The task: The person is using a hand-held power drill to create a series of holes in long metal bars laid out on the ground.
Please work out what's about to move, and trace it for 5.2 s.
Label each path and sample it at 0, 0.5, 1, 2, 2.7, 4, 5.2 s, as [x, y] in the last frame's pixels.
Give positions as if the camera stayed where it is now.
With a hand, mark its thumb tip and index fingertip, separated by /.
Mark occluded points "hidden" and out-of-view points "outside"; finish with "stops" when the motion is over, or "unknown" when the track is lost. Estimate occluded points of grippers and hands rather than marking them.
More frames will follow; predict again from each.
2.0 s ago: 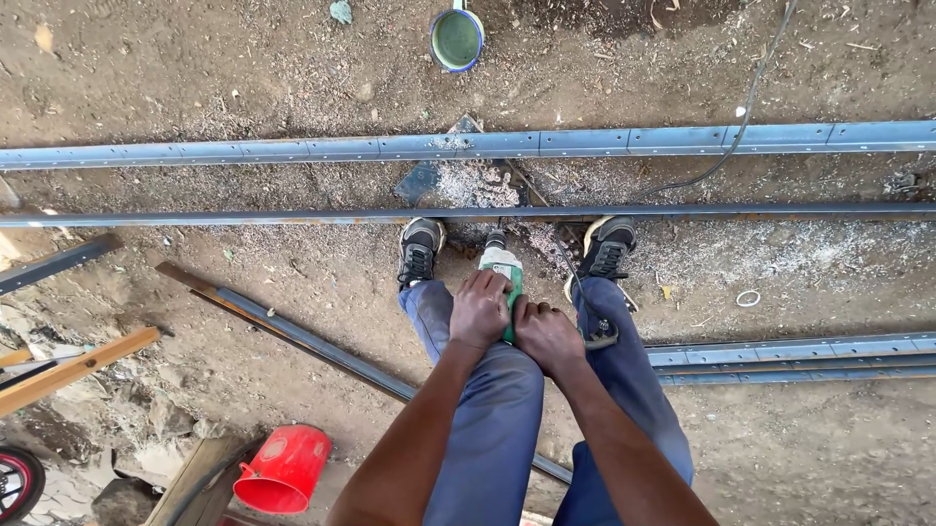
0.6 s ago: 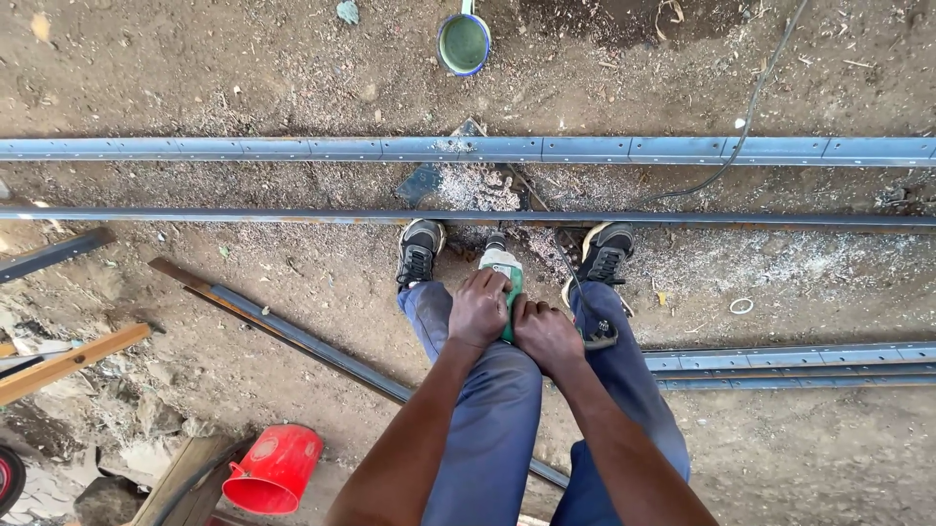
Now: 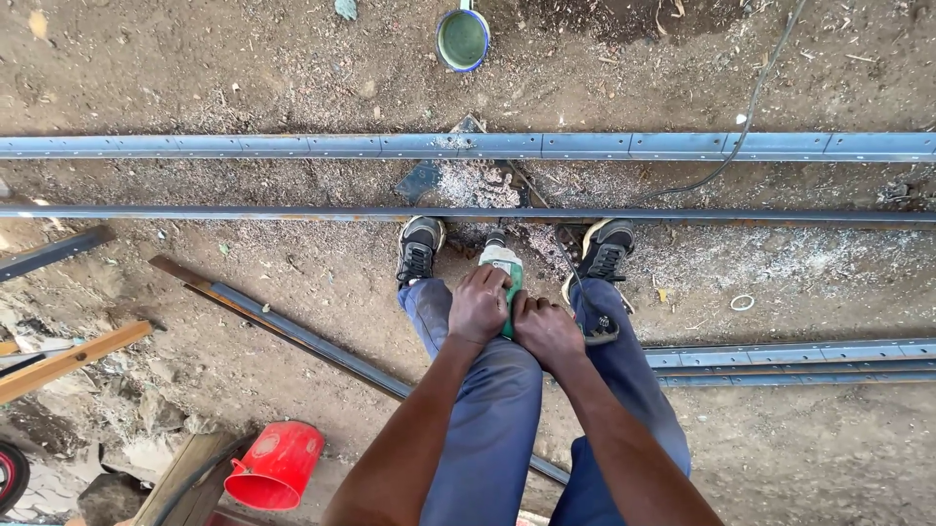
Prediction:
green and white power drill: [505, 285] [501, 281] [504, 291] [503, 294] [509, 297] [457, 303] [446, 298]
left hand: [498, 286]/[507, 288] [494, 279]/[496, 275] [542, 272]/[487, 268] [538, 275]/[494, 275] [541, 272]/[514, 280] [464, 273]/[458, 275] [463, 276]/[430, 278]
right hand: [522, 320]/[528, 301] [521, 317]/[526, 293] [532, 316]/[532, 295] [532, 314]/[531, 293] [537, 316]/[535, 308] [477, 348]/[481, 314] [473, 342]/[476, 310]

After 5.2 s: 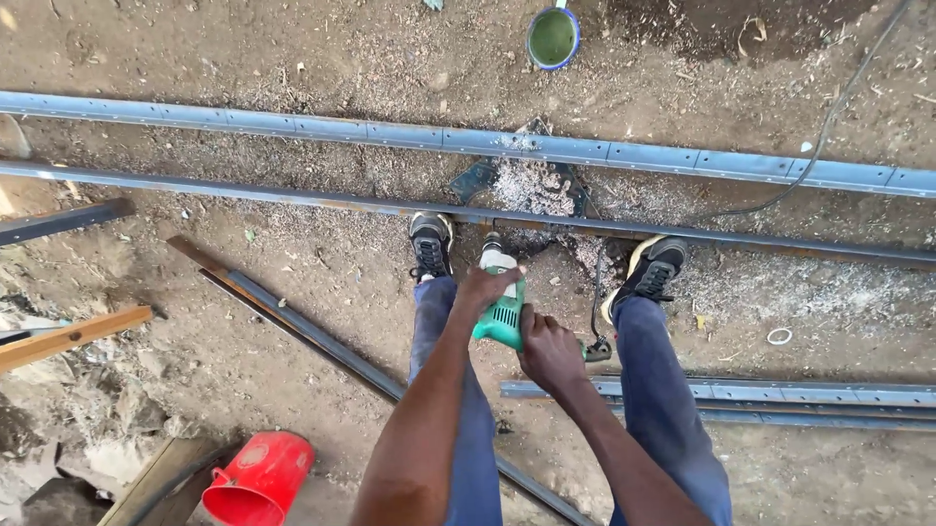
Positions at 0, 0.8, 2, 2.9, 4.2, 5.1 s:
green and white power drill: [502, 295] [495, 285] [491, 281] [494, 277] stops
left hand: [529, 270]/[484, 274] [521, 255]/[492, 263] [489, 272]/[492, 263] [494, 278]/[500, 269] [492, 274]/[497, 263] [491, 270]/[498, 262]
right hand: [525, 344]/[530, 311] [510, 335]/[521, 309] [509, 312]/[509, 302] [511, 310]/[513, 293] stops

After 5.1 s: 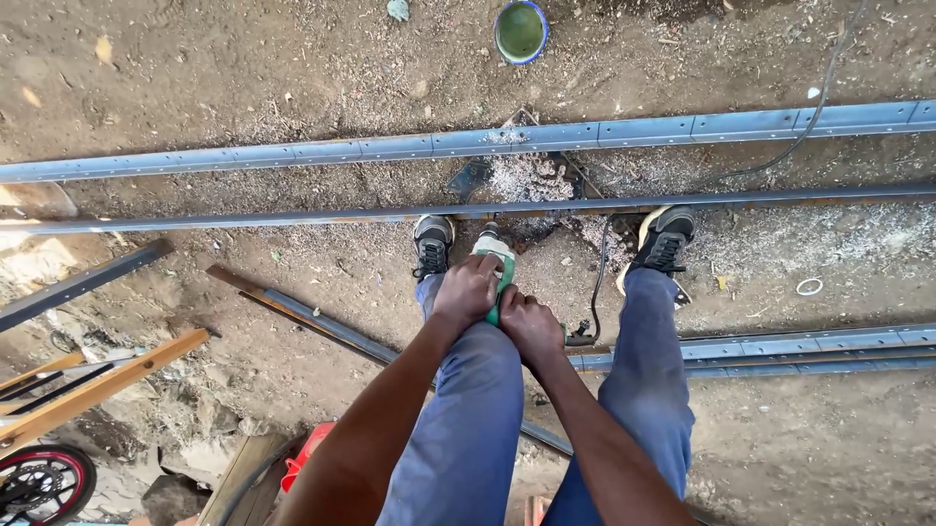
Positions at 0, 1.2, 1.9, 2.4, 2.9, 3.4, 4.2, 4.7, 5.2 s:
left hand: [491, 276]/[497, 267] [490, 274]/[497, 269] [488, 275]/[495, 275] [490, 272]/[497, 272] [489, 271]/[496, 272] [493, 264]/[483, 254] [528, 272]/[480, 263] stops

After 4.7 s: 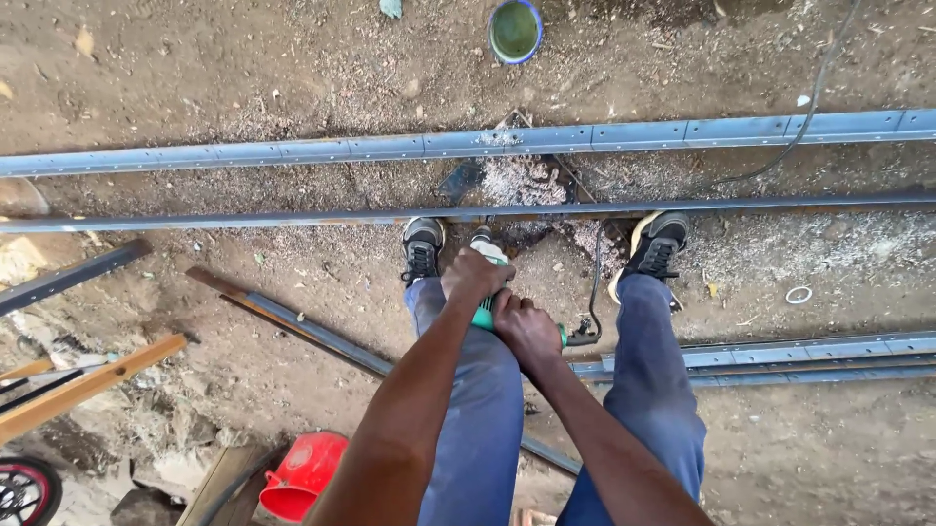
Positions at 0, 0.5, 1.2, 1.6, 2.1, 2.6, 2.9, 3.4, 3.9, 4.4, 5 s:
green and white power drill: [490, 283] [490, 283] [489, 285] [475, 295] [472, 308] [474, 303] [479, 303] [481, 297] [482, 292] [474, 289] [474, 288]
left hand: [516, 273]/[469, 266] [519, 268]/[467, 263] [517, 268]/[469, 263] [509, 285]/[458, 273] [492, 305]/[448, 277] [490, 299]/[444, 269] [495, 299]/[446, 270] [503, 288]/[456, 273] [507, 270]/[458, 265] [501, 269]/[456, 265] [508, 259]/[454, 258]
right hand: [515, 310]/[511, 293] [517, 307]/[513, 290] [515, 305]/[513, 290] [500, 331]/[497, 308] [485, 359]/[493, 325] [495, 350]/[496, 313] [499, 352]/[504, 320] [502, 352]/[504, 321] [513, 339]/[507, 311] [501, 332]/[501, 308] [500, 324]/[502, 297]

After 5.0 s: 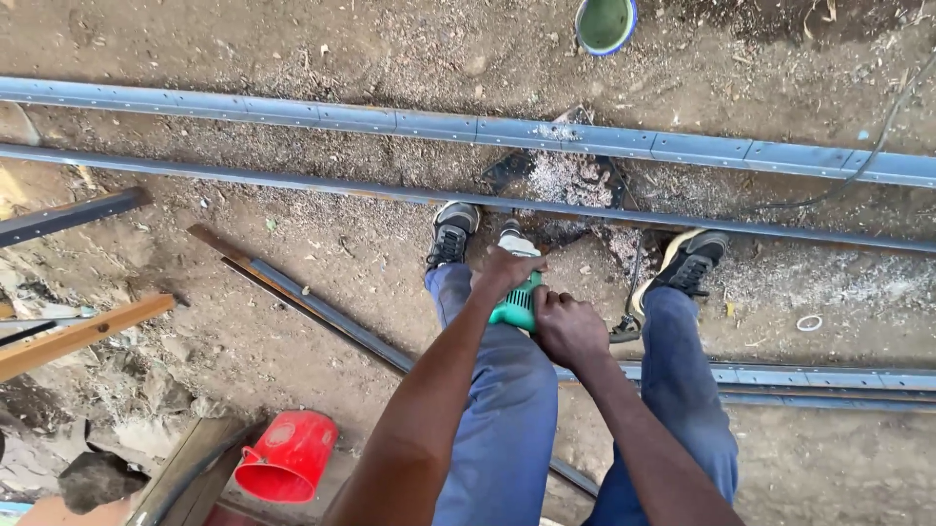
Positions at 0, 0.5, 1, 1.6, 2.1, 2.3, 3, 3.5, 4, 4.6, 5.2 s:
left hand: [559, 256]/[493, 248] [557, 258]/[494, 249] [551, 261]/[498, 255] [561, 262]/[500, 256] [558, 264]/[501, 256] [550, 264]/[500, 254] [503, 271]/[508, 263] [512, 273]/[521, 269] [512, 271]/[520, 268] stops
right hand: [546, 322]/[550, 295] [544, 321]/[544, 282] [543, 317]/[542, 284] [541, 315]/[539, 279] [536, 314]/[541, 292] [536, 309]/[540, 278] [529, 315]/[531, 291] [538, 311]/[540, 292] [540, 309]/[540, 283] [542, 308]/[538, 271] [541, 306]/[535, 270]

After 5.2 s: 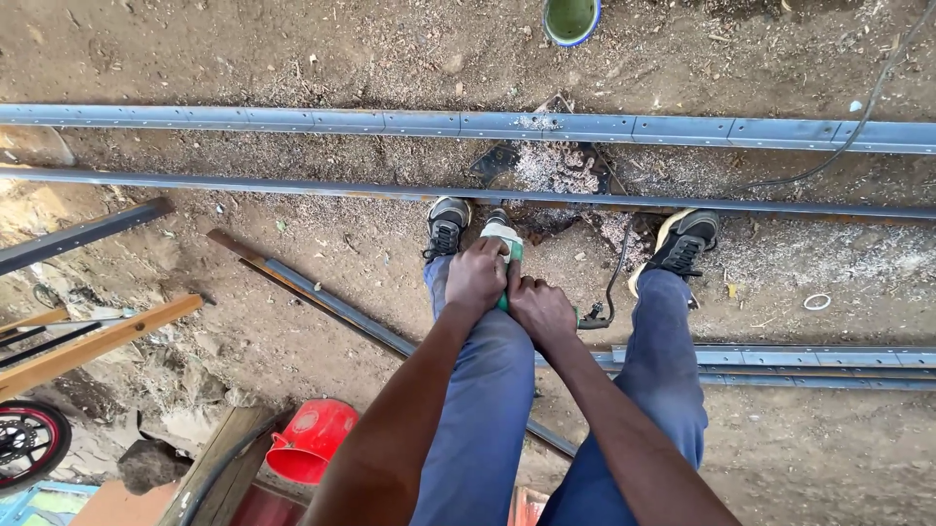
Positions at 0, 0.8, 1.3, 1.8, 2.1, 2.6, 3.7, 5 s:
left hand: [494, 257]/[503, 256] [495, 256]/[504, 255] [498, 256]/[507, 256] [499, 255]/[506, 255] [503, 257]/[510, 256] [502, 257]/[510, 256] [497, 254]/[505, 253] [519, 243]/[478, 239]

